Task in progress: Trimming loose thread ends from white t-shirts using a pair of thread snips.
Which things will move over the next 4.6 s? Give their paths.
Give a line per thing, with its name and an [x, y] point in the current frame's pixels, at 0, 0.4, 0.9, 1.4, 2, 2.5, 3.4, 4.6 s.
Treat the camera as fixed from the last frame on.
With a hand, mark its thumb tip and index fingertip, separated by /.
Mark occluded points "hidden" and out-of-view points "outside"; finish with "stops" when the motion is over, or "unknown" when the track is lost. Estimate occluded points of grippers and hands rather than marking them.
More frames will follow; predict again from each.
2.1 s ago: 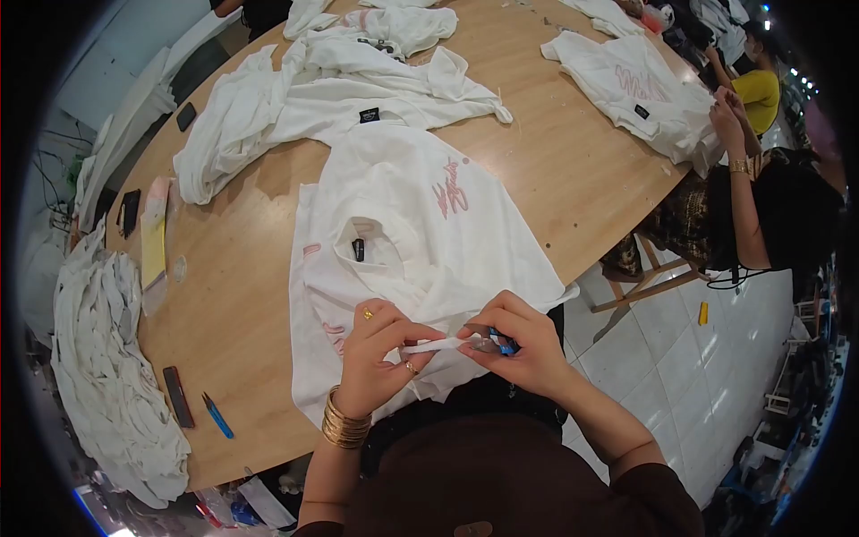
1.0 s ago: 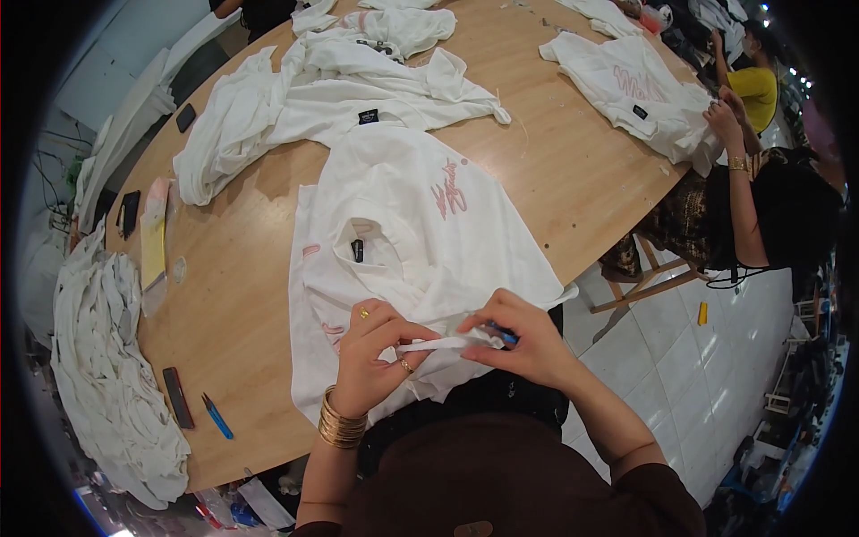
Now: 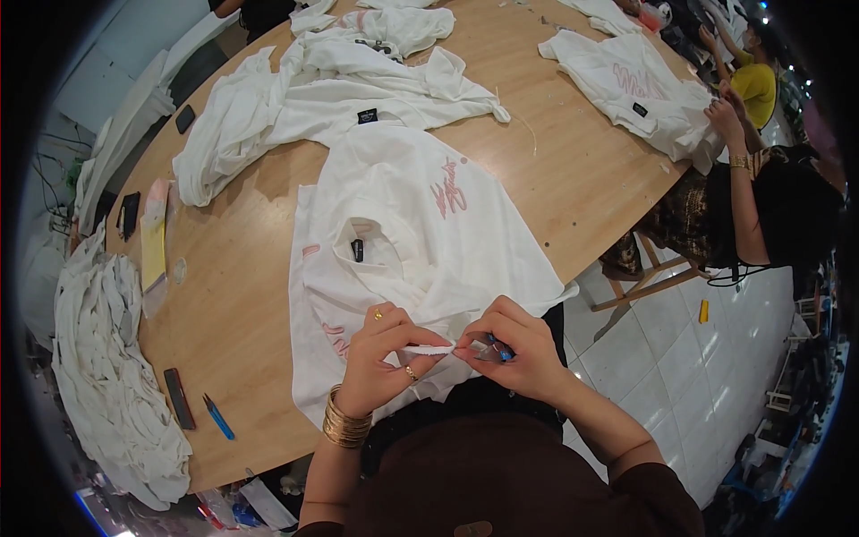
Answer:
blue-handled thread snips: [498, 348] [513, 333] [499, 340] [507, 330] [545, 305] [516, 332] [494, 346] [476, 375]
left hand: [430, 359]/[439, 342] [432, 361]/[437, 344] [436, 360]/[441, 345] [441, 362]/[443, 350] [426, 357]/[421, 351] [433, 340]/[429, 343] [414, 316]/[416, 322] [421, 324]/[427, 323]
right hand: [461, 355]/[466, 340] [474, 346]/[480, 332] [457, 357]/[460, 342] [467, 347]/[474, 332] [517, 311]/[518, 317] [480, 327]/[480, 309] [465, 351]/[468, 338] [454, 382]/[452, 356]

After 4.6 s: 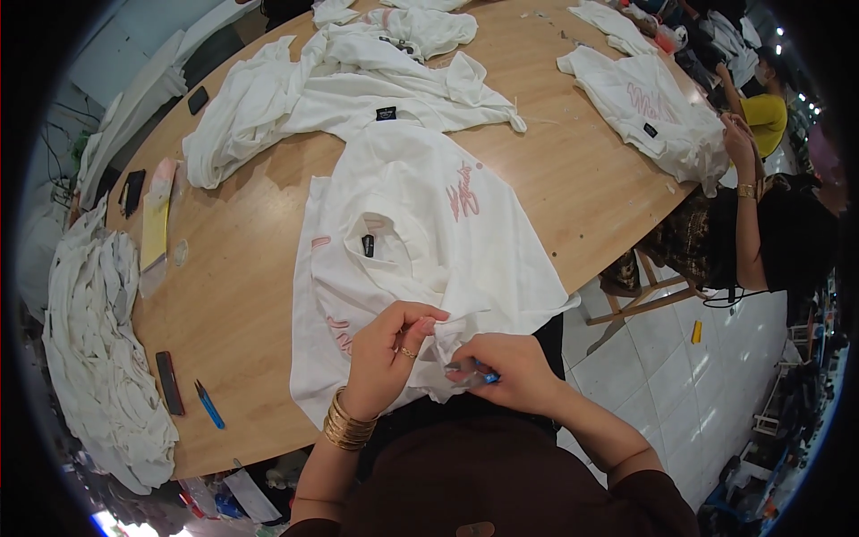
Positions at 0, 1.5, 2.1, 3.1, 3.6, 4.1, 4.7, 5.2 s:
blue-handled thread snips: [479, 376] [490, 364] [472, 347] [495, 349] [487, 327] [487, 348] [489, 346] [514, 329]
left hand: [429, 322]/[435, 321] [434, 350]/[433, 345] [439, 359]/[437, 342] [431, 338]/[434, 340] [439, 344]/[440, 341] [434, 338]/[439, 339] [438, 337]/[442, 339] [429, 335]/[434, 338]
right hand: [457, 382]/[457, 356] [456, 364]/[453, 343] [458, 356]/[466, 338] [455, 349]/[458, 326] [458, 336]/[462, 328] [463, 338]/[465, 327] [470, 334]/[471, 329] [475, 334]/[480, 318]

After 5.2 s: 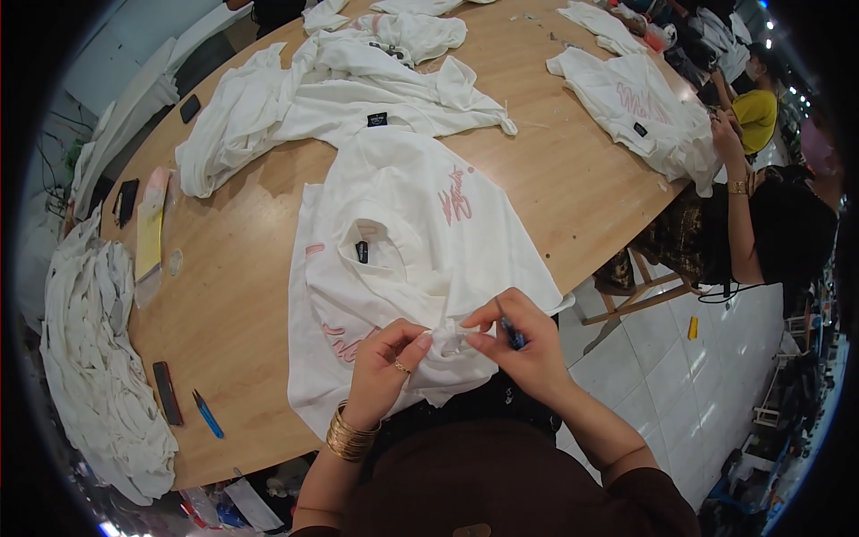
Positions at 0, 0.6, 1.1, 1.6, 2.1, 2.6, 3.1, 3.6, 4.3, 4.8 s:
blue-handled thread snips: [510, 330] [509, 324] [492, 321] [478, 320] [472, 339] [466, 348] [465, 352] [478, 322] [486, 326] [476, 309]
left hand: [426, 339]/[430, 342] [421, 336]/[426, 340] [432, 344]/[429, 331] [429, 344]/[424, 337] [414, 332]/[413, 331] [418, 338]/[415, 338] [419, 339]/[416, 339] [393, 331]/[395, 337] [432, 362]/[426, 346] [407, 357]/[408, 340]
right hand: [471, 337]/[476, 321] [473, 343]/[482, 339] [458, 332]/[465, 323] [450, 329]/[457, 310] [451, 348]/[466, 324] [453, 359]/[470, 343] [453, 361]/[468, 343] [446, 343]/[452, 340] [461, 345]/[463, 326] [437, 334]/[443, 330]

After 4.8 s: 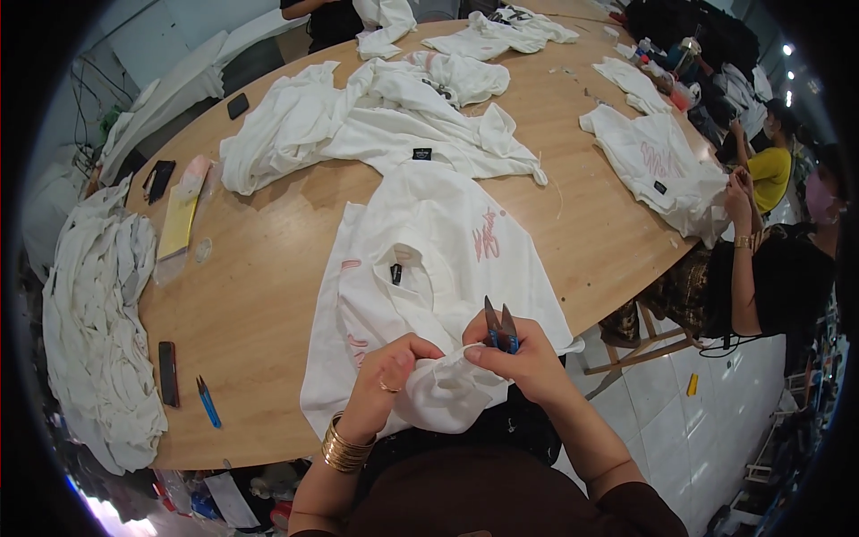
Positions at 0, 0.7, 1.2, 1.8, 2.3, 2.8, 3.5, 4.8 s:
blue-handled thread snips: [502, 334] [486, 336] [489, 336] [504, 350] [492, 332] [511, 351] [449, 267] [463, 404]
left hand: [434, 371]/[436, 357] [443, 376]/[428, 353] [431, 366]/[430, 356] [435, 370]/[437, 367] [440, 376]/[444, 369] [427, 368]/[431, 362] [398, 352]/[400, 349] [404, 362]/[397, 364]
right hand: [466, 352]/[470, 350] [455, 357]/[459, 354] [459, 352]/[462, 354] [462, 362]/[462, 338] [462, 353]/[466, 354] [468, 355]/[472, 337] [440, 277]/[440, 255] [438, 385]/[436, 415]

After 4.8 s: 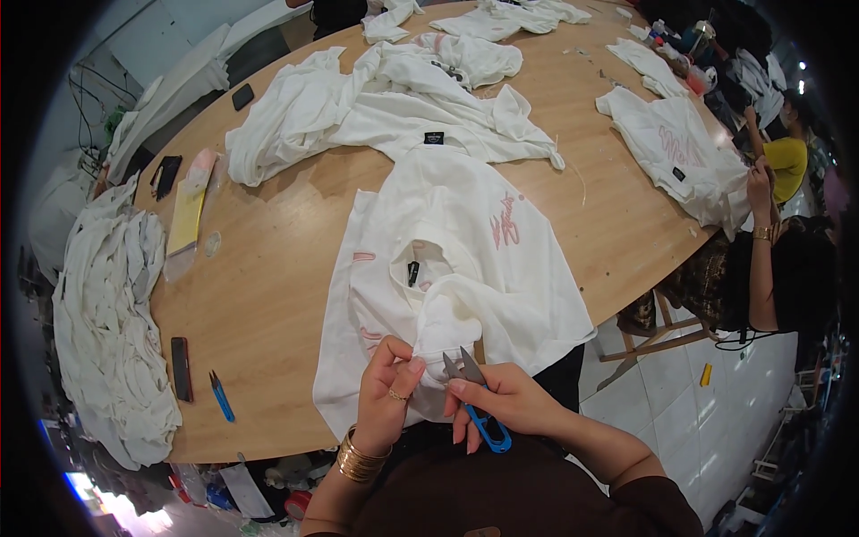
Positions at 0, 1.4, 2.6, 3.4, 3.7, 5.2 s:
blue-handled thread snips: [478, 401] [488, 392] [496, 397] [491, 397] [492, 397] [511, 341]
left hand: [418, 358]/[411, 360] [434, 367]/[428, 365] [455, 371]/[452, 367] [434, 371]/[438, 361] [440, 373]/[441, 364] [443, 371]/[444, 360]
right hand: [452, 383]/[451, 412] [468, 380]/[454, 386] [475, 353]/[475, 385] [458, 380]/[465, 391] [458, 379]/[469, 392] [468, 357]/[462, 334]

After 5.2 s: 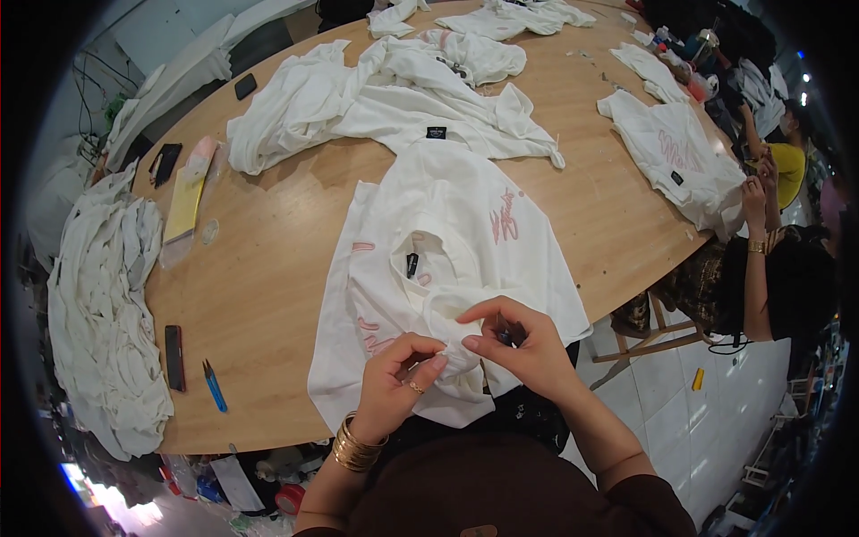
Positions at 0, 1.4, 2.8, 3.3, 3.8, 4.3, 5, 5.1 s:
blue-handled thread snips: [509, 333] [513, 391] [507, 350] [506, 350] [517, 371] [504, 372] [528, 370] [522, 378]
left hand: [440, 363]/[442, 351] [440, 368]/[434, 372] [457, 369]/[453, 359] [450, 361]/[451, 354] [459, 358]/[456, 348] [455, 358]/[454, 350] [451, 353]/[454, 345] [451, 352]/[455, 345]
right hand: [466, 348]/[460, 325] [482, 389]/[472, 376] [472, 359]/[476, 354] [474, 348]/[467, 339] [476, 363]/[483, 338] [476, 367]/[479, 346] [496, 361]/[500, 336] [493, 377]/[497, 357]

